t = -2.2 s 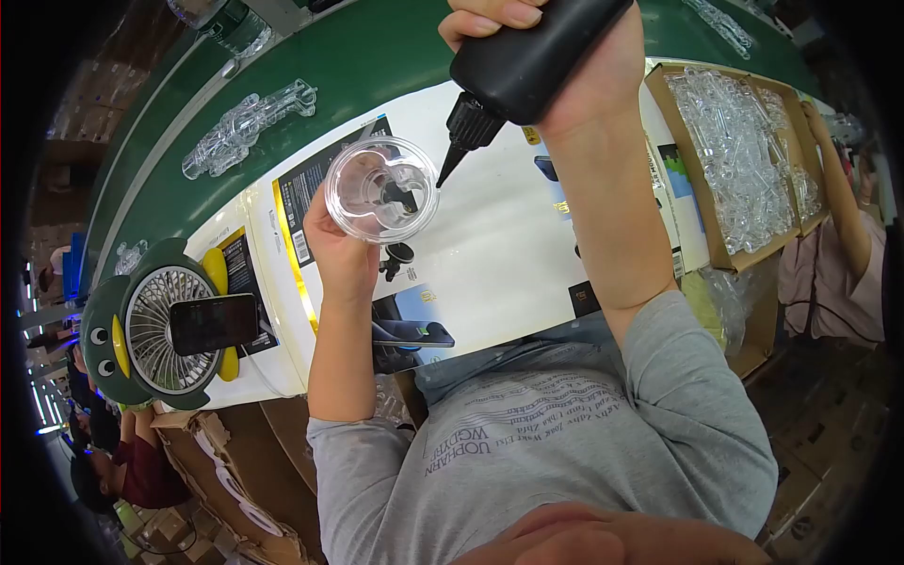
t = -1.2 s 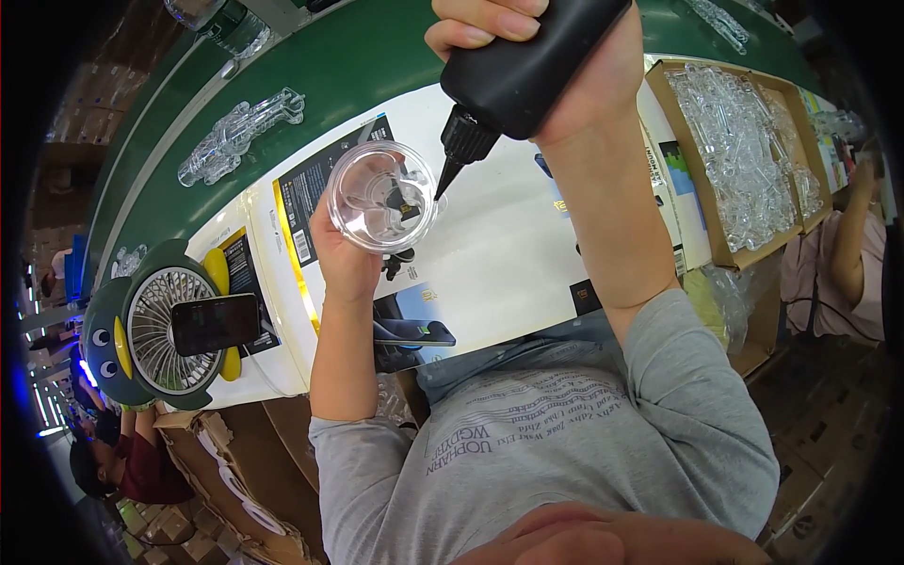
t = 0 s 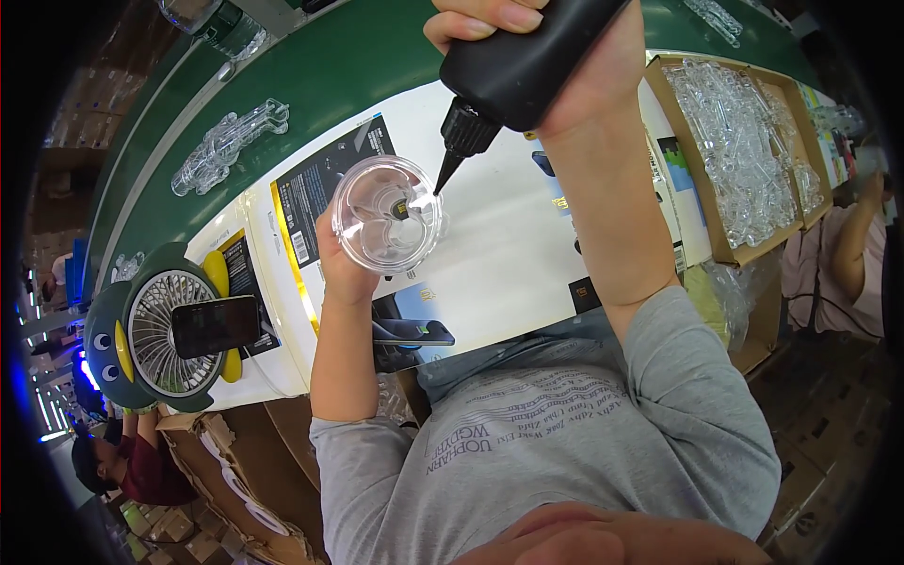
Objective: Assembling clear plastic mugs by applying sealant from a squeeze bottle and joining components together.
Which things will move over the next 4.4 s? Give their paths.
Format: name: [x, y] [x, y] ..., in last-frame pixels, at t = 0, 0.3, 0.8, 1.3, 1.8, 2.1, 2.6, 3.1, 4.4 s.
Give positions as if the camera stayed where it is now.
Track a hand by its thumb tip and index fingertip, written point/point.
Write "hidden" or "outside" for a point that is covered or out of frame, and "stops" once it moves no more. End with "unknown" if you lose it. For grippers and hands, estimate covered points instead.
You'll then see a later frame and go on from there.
black squeeze bottle: hidden hidden hidden [521, 65] [518, 68] [517, 69] [509, 73] [501, 78] hidden
clear plastic legs piece with round rim: [388, 215] [393, 220] [396, 227] [403, 239] [401, 240] [412, 252] [419, 259] [431, 271] [435, 283]
left hand: [380, 222]/[376, 171] [379, 223]/[379, 173] [374, 233]/[388, 182] [375, 233]/[398, 193] [378, 230]/[397, 198] [399, 242]/[414, 205] [401, 251]/[428, 211] [407, 265]/[438, 222] [417, 268]/[447, 248]

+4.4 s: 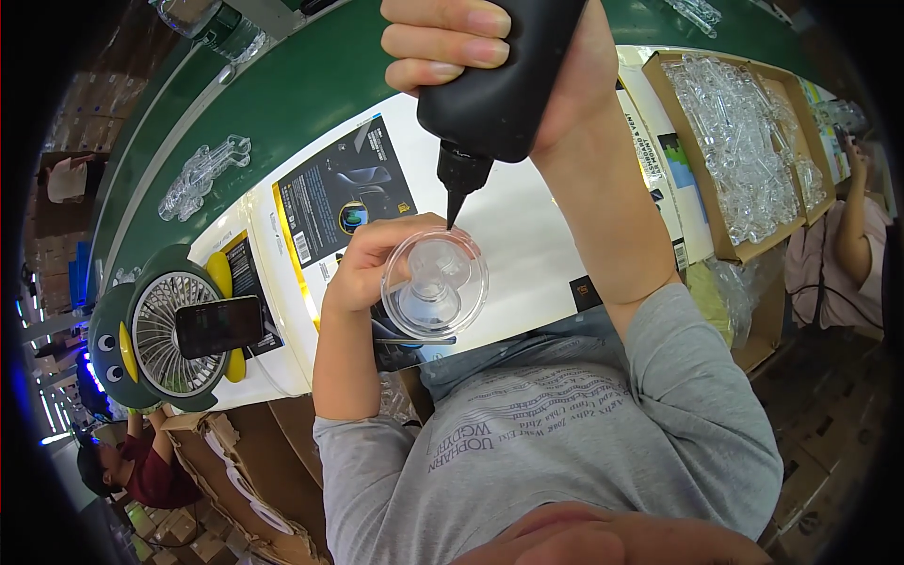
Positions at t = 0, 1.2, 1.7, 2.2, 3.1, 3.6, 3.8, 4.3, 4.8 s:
black squeeze bottle: hidden [468, 108] [452, 124] [435, 139] [433, 141] [467, 91] [508, 42] [502, 76] [528, 97]
clear plastic legs piece with round rim: [435, 282] [454, 303] [469, 310] [472, 309] [474, 309] [454, 289] [442, 270] [421, 240] [381, 165]
left hand: [416, 267]/[447, 247] [435, 289]/[460, 277] [450, 293]/[475, 278] [455, 293]/[472, 278] [456, 292]/[471, 284] [441, 287]/[476, 254] [420, 262]/[454, 229] [408, 230]/[432, 208] [352, 175]/[333, 141]

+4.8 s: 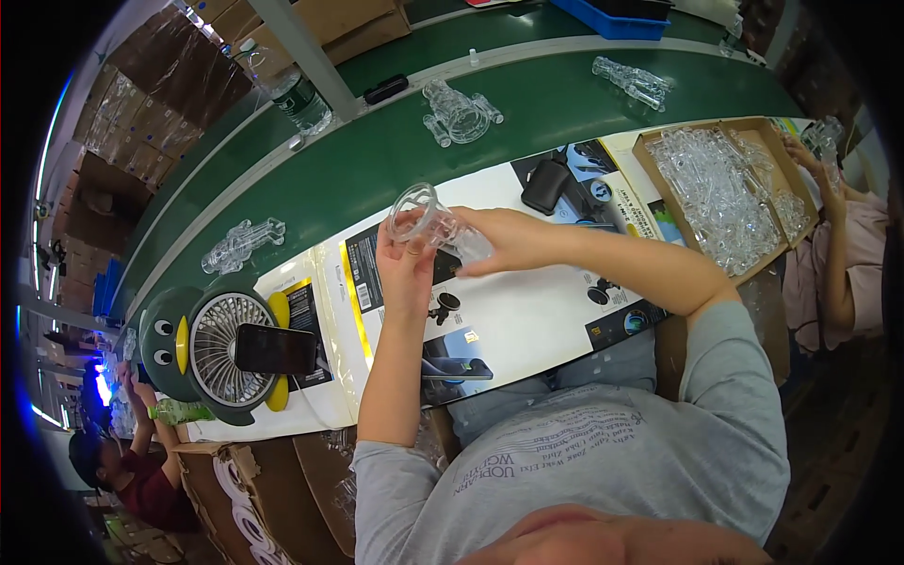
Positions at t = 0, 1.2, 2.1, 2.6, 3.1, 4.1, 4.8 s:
clear plastic legs piece with round rim: [441, 230] [456, 240] [468, 245] [463, 258] [464, 259] [478, 268] [487, 254]
clear plastic bear body with arms: [459, 113] [405, 211] [365, 251] [366, 251] [370, 252] [392, 275] [421, 255]
left hand: [421, 233]/[404, 209] [365, 221]/[376, 208] [300, 239]/[316, 229] [296, 246]/[307, 227] [303, 243]/[315, 222] [325, 299]/[315, 227] [434, 288]/[351, 185]
right hand: [471, 273]/[441, 220] [476, 282]/[464, 257] [489, 274]/[479, 239] [479, 287]/[472, 249] [479, 287]/[471, 248] [483, 298]/[468, 258] [475, 286]/[464, 224]

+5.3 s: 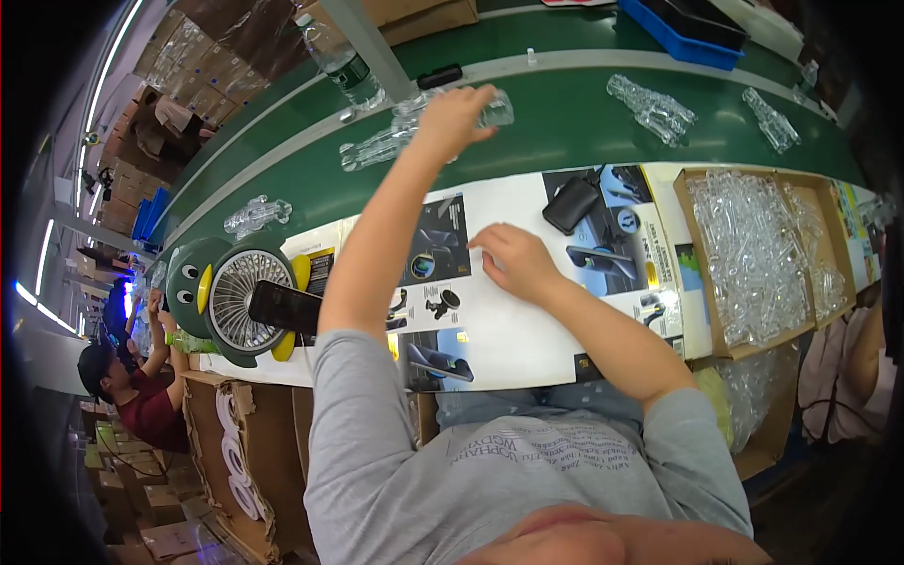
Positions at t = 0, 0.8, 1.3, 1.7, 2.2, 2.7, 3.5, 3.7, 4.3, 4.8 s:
black squeeze bottle: [572, 203] [572, 203] [572, 203] [572, 203] [572, 203] [568, 201] [644, 115] [680, 139] [643, 153] [634, 125]
clear plastic bear body with arms: [452, 113] [448, 144] stops
clear plastic legs piece with round rim: hidden hidden hidden hidden hidden [358, 441] [411, 224] [459, 192] [460, 179] [461, 175]
left hand: [492, 128]/[493, 90] [498, 191]/[497, 161] [362, 427]/[363, 422] [390, 432]/[384, 430] [387, 463]/[391, 442] [367, 461]/[361, 445] [422, 243]/[416, 180] [489, 212]/[477, 150] [470, 204]/[455, 129] [475, 189]/[461, 136]
right hand: [493, 255]/[481, 246] [501, 254]/[490, 250] [496, 249]/[483, 246] [571, 212]/[559, 197] [619, 198]/[598, 179] [578, 193]/[561, 179] [664, 94]/[646, 63] [707, 129]/[680, 82] [655, 149]/[662, 93] [672, 123]/[653, 77]

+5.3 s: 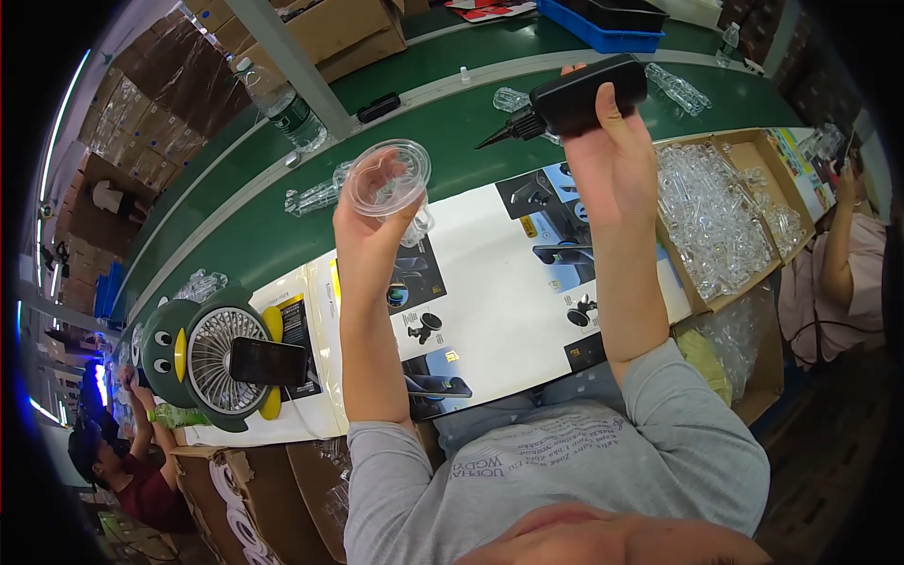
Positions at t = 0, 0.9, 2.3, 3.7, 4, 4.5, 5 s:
black squeeze bottle: [579, 99] [600, 136] [617, 133] [630, 129] stops
clear plastic legs piece with round rim: [393, 188] [430, 193] [423, 202] [430, 220] stops
left hand: [423, 194]/[395, 153] [460, 214]/[423, 152] [457, 236]/[421, 162] [466, 245]/[419, 186] [466, 252]/[420, 186] [449, 256]/[410, 178] [435, 248]/[411, 178]
right hand: [613, 88]/[599, 63] [655, 172]/[629, 79] [676, 157]/[650, 86] [681, 150]/[661, 83] unknown

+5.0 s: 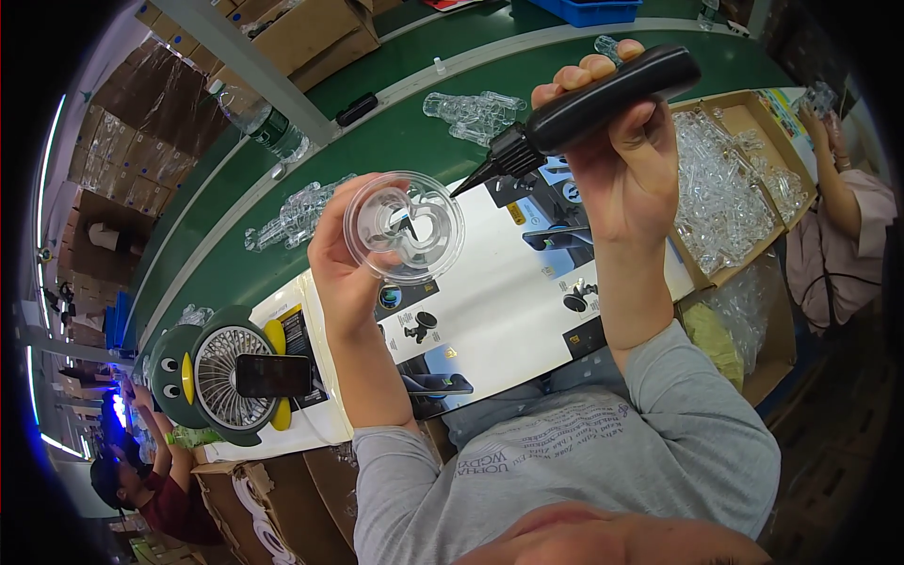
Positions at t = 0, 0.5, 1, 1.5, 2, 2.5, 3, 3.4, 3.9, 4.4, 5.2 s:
black squeeze bottle: [597, 105] [598, 105] [597, 107] [596, 108] [595, 109] [586, 128] [562, 142] [533, 152] [542, 147] [523, 91] [408, 247]
clear plastic legs piece with round rim: [404, 227] [405, 230] [412, 240] [408, 239] [422, 261] [443, 303] [456, 326] [475, 331] [467, 330] [383, 287] [337, 185]
left hand: [406, 253]/[378, 183] [399, 251]/[387, 184] [392, 249]/[392, 191] [387, 246]/[383, 191] [395, 260]/[419, 203] [413, 301]/[453, 246] [431, 311]/[470, 285] [456, 308]/[488, 294] [446, 317]/[487, 292] [354, 287]/[381, 242] [320, 192]/[291, 162]

